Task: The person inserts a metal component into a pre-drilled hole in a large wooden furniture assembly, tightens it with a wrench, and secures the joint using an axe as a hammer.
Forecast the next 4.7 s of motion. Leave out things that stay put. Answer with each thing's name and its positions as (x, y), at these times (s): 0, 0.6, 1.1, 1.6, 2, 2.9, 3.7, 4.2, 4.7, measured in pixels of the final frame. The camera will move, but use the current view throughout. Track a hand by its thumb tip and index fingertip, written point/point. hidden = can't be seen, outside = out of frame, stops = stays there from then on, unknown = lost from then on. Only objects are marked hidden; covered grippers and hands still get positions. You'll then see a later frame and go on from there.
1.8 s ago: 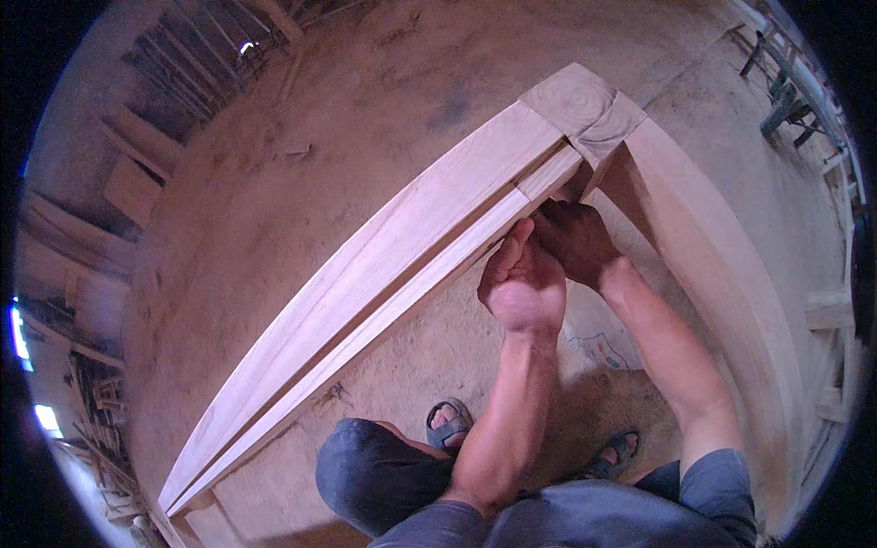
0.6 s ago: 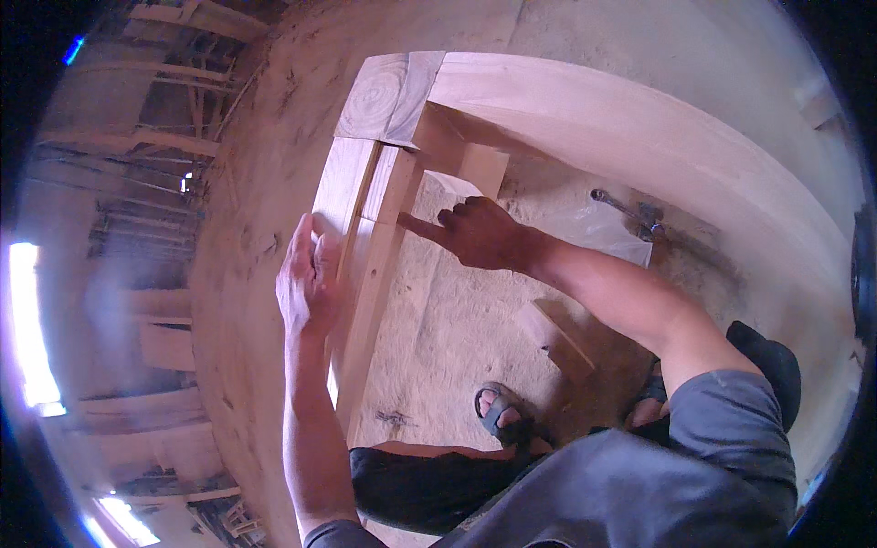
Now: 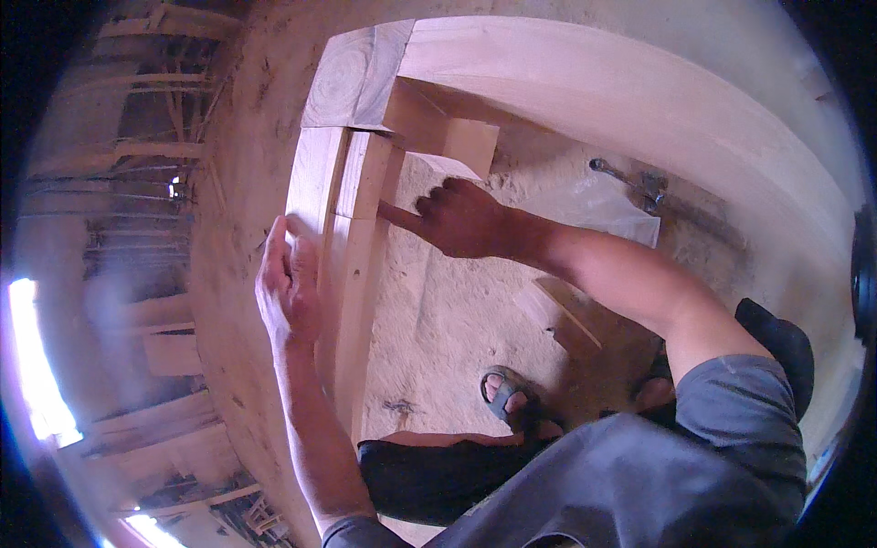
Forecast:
metal combination wrench: (621, 178) (621, 178) (621, 178) (621, 178) (621, 178) (621, 178) (571, 178) (478, 245) (448, 221)
left hand: (299, 238)/(280, 222) (288, 238)/(273, 219) (298, 233)/(286, 215) (291, 237)/(280, 220) (284, 240)/(269, 221) (358, 188)/(369, 194) (398, 211)/(380, 204) (457, 227)/(467, 228) (392, 214)/(406, 198)
right hand: (432, 225)/(383, 208) (424, 224)/(380, 206) (423, 220)/(370, 198) (422, 229)/(372, 208) (422, 224)/(369, 203) (605, 234)/(603, 235) (592, 191)/(586, 188) (481, 177)/(475, 152) (481, 245)/(474, 231)

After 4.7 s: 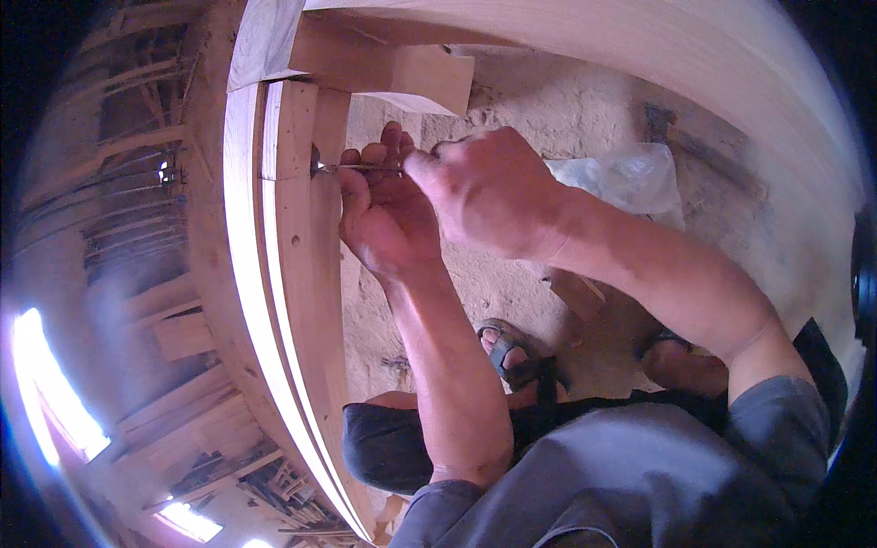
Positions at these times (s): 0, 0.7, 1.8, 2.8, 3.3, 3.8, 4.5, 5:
metal combination wrench: (381, 169) (369, 164) (389, 173) (429, 191) (366, 166) (330, 177) (379, 156) hidden
left hand: (339, 168)/(354, 148) (335, 158)/(357, 142) (390, 162)/(405, 144) (444, 242)/(463, 208) (346, 203)/(327, 170) (359, 189)/(336, 158) (398, 180)/(381, 146) (390, 166)/(381, 140)
right hand: (445, 192)/(436, 175) (403, 192)/(397, 159) (450, 189)/(419, 161) (423, 172)/(405, 187) (416, 182)/(412, 175) (395, 177)/(404, 165) (430, 157)/(410, 140) (436, 153)/(425, 142)

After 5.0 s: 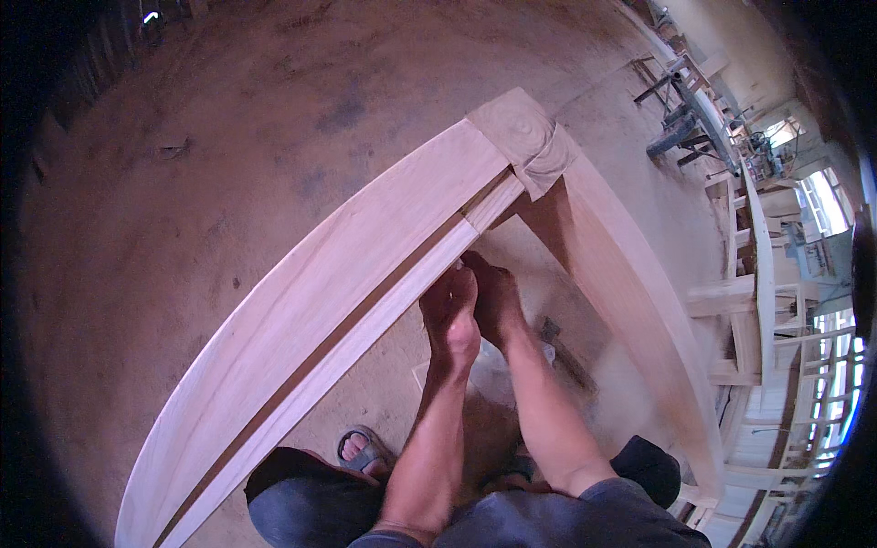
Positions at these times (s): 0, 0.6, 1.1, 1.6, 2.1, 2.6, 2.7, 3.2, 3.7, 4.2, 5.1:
left hand: (467, 276)/(458, 250) (481, 281)/(466, 246) (483, 281)/(464, 245) (488, 269)/(488, 244) (489, 276)/(470, 243) (477, 266)/(468, 233) (462, 262)/(463, 228) (481, 257)/(476, 232) (481, 269)/(475, 240) (482, 282)/(448, 245) (495, 262)/(494, 236)
right hand: (463, 282)/(458, 269) (460, 291)/(451, 278) (506, 265)/(509, 268) (507, 284)/(505, 281) (500, 293)/(498, 293) (494, 282)/(489, 281) (495, 280)/(487, 278) (450, 279)/(445, 271) (462, 270)/(452, 259) (489, 278)/(484, 277) (480, 273)/(469, 269)

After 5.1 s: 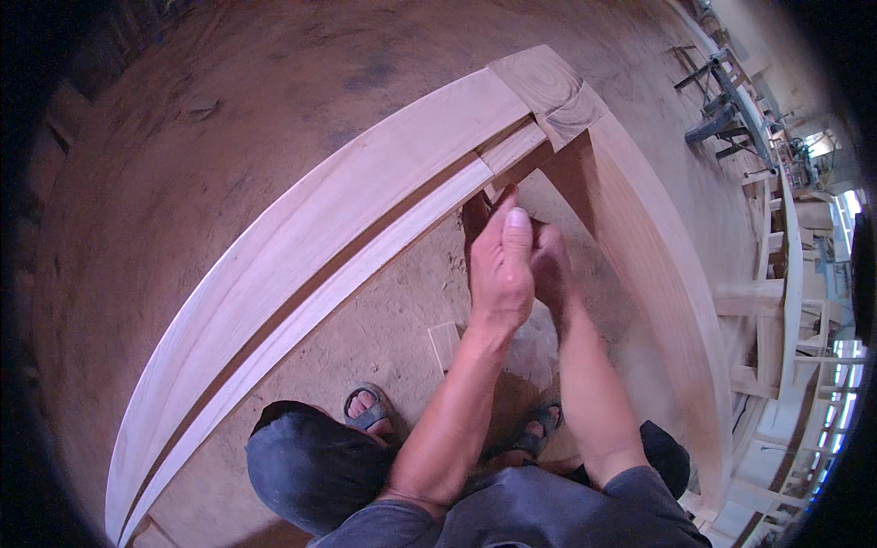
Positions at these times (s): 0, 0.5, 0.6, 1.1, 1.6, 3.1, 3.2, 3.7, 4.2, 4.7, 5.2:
metal combination wrench: hidden hidden hidden (512, 209) (492, 214) (547, 260) (553, 278) (507, 257) (510, 258) (508, 216) (499, 209)
left hand: (517, 211)/(521, 189) (520, 216)/(523, 194) (517, 214)/(518, 191) (520, 221)/(526, 199) (509, 233)/(494, 199) (541, 272)/(566, 255) (537, 284)/(570, 274) (436, 177)/(429, 165) (490, 216)/(455, 153) (459, 217)/(447, 177) (477, 228)/(460, 174)
right hand: (505, 228)/(494, 224) (506, 227)/(497, 223) (487, 233)/(484, 227) (530, 232)/(521, 239) (507, 241)/(501, 227) (547, 242)/(524, 254) (546, 232)/(535, 245) (508, 265)/(493, 265) (517, 279)/(511, 270) (528, 240)/(527, 233) (517, 246)/(517, 229)

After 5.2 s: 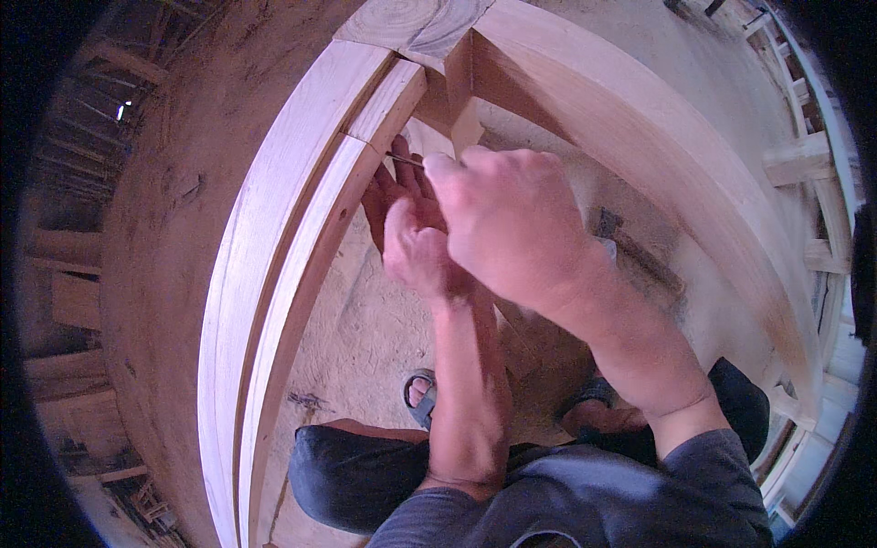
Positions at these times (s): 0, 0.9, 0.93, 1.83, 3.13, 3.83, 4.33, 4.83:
metal combination wrench: (422, 164) (423, 171) (425, 169) (400, 214) hidden (398, 203) (412, 189) (395, 186)
left hand: (414, 193)/(373, 148) (403, 186)/(393, 144) (407, 185)/(397, 143) (378, 177)/(386, 175) (378, 188)/(395, 170) (382, 190)/(384, 182) (396, 176)/(414, 162) (387, 179)/(389, 173)
right hand: (460, 194)/(455, 175) (440, 215)/(431, 178) (442, 212)/(432, 174) (412, 245)/(382, 245) (404, 219)/(422, 191) (426, 235)/(422, 236) (420, 224)/(428, 209) (414, 224)/(412, 185)

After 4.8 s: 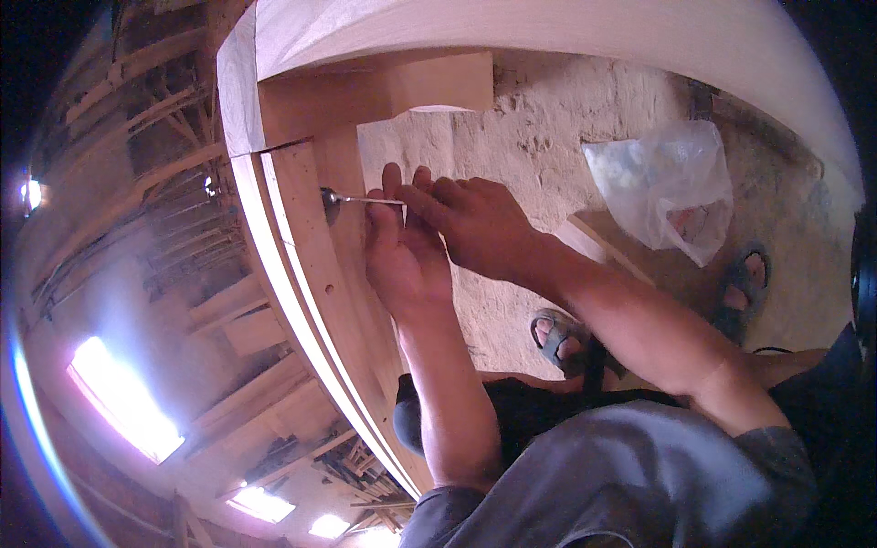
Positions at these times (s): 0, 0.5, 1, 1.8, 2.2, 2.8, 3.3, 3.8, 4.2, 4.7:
metal combination wrench: (386, 201) (357, 242) (346, 232) (345, 231) (384, 218) (376, 227) (398, 232) (460, 186) (379, 230) (340, 217)
left hand: (372, 205)/(383, 183) (342, 236)/(345, 208) (337, 239)/(337, 207) (350, 247)/(341, 219) (363, 225)/(375, 202) (374, 217)/(378, 199) (395, 221)/(398, 207) (461, 263)/(477, 225) (350, 263)/(351, 226) (346, 275)/(352, 219)
right hand: (426, 225)/(400, 192) (375, 287)/(371, 249) (360, 287)/(354, 239) (377, 278)/(358, 234) (431, 242)/(393, 207) (408, 251)/(385, 209) (457, 246)/(435, 227) (446, 185)/(447, 208) (398, 259)/(404, 251) (367, 254)/(379, 255)

